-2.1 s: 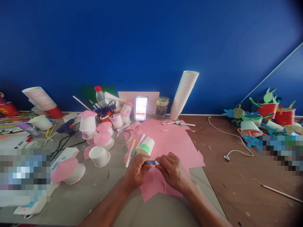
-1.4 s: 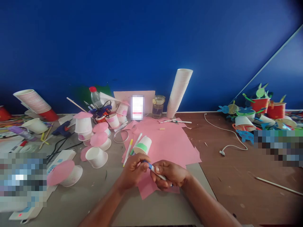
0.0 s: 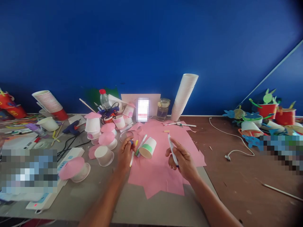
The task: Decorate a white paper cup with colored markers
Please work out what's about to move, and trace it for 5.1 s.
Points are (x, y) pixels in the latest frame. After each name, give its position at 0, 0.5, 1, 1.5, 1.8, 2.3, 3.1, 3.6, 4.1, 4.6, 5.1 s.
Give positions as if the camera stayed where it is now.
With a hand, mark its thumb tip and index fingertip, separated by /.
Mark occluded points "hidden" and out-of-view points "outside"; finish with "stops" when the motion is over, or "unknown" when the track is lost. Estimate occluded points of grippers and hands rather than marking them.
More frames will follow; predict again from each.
white paper cup with green band: (148, 148) (149, 148) (155, 151) (162, 155) (163, 155) (161, 153) (160, 156) (156, 153) stops
white marker with blue end: (173, 151) (165, 147) (164, 148) (167, 149) (167, 149) (169, 147) (167, 150) (181, 149) (176, 153) (175, 155) (174, 155)
blue marker cap: (132, 143) (133, 143) (136, 144) (144, 145) (150, 145) (145, 143) stops
left hand: (132, 141)/(134, 139) (142, 152)/(141, 138) (152, 160)/(145, 137) (155, 167)/(151, 138) (162, 167)/(158, 139) (161, 163)/(151, 138) (161, 166)/(156, 143) (160, 162)/(153, 141) stops
right hand: (173, 148)/(168, 140) (158, 156)/(163, 141) (155, 159)/(158, 144) (158, 162)/(161, 145) (159, 163)/(161, 143) (164, 163)/(165, 141) (166, 162)/(161, 144) (186, 145)/(173, 146) (169, 151)/(169, 155) (167, 153)/(168, 158) (166, 153)/(167, 159)

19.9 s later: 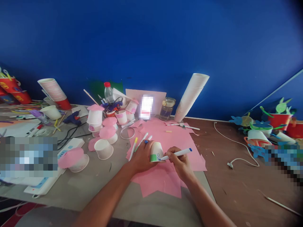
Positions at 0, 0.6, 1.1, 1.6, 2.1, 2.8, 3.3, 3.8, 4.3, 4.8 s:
white paper cup with green band: (156, 152) (157, 152) (156, 152) (157, 152) (159, 153) (163, 157) (163, 157) (162, 157) (155, 150) (156, 150)
white marker with blue end: (176, 154) (176, 153) (175, 154) (186, 147) (179, 149) (174, 150) (174, 150) (172, 150) (181, 154) (175, 154)
left hand: (164, 163)/(156, 142) (162, 162)/(156, 142) (163, 162)/(156, 142) (159, 163)/(155, 142) (159, 163)/(155, 141) (164, 171)/(158, 143) (166, 175)/(157, 141) (165, 171)/(159, 141) (160, 161)/(152, 137) (160, 163)/(153, 137)
right hand: (167, 152)/(168, 158) (168, 150)/(169, 156) (167, 151)/(168, 157) (181, 141)/(175, 139) (172, 146)/(171, 138) (167, 149)/(166, 140) (165, 150)/(167, 138) (165, 150)/(166, 140) (172, 151)/(168, 147) (166, 154)/(163, 156)

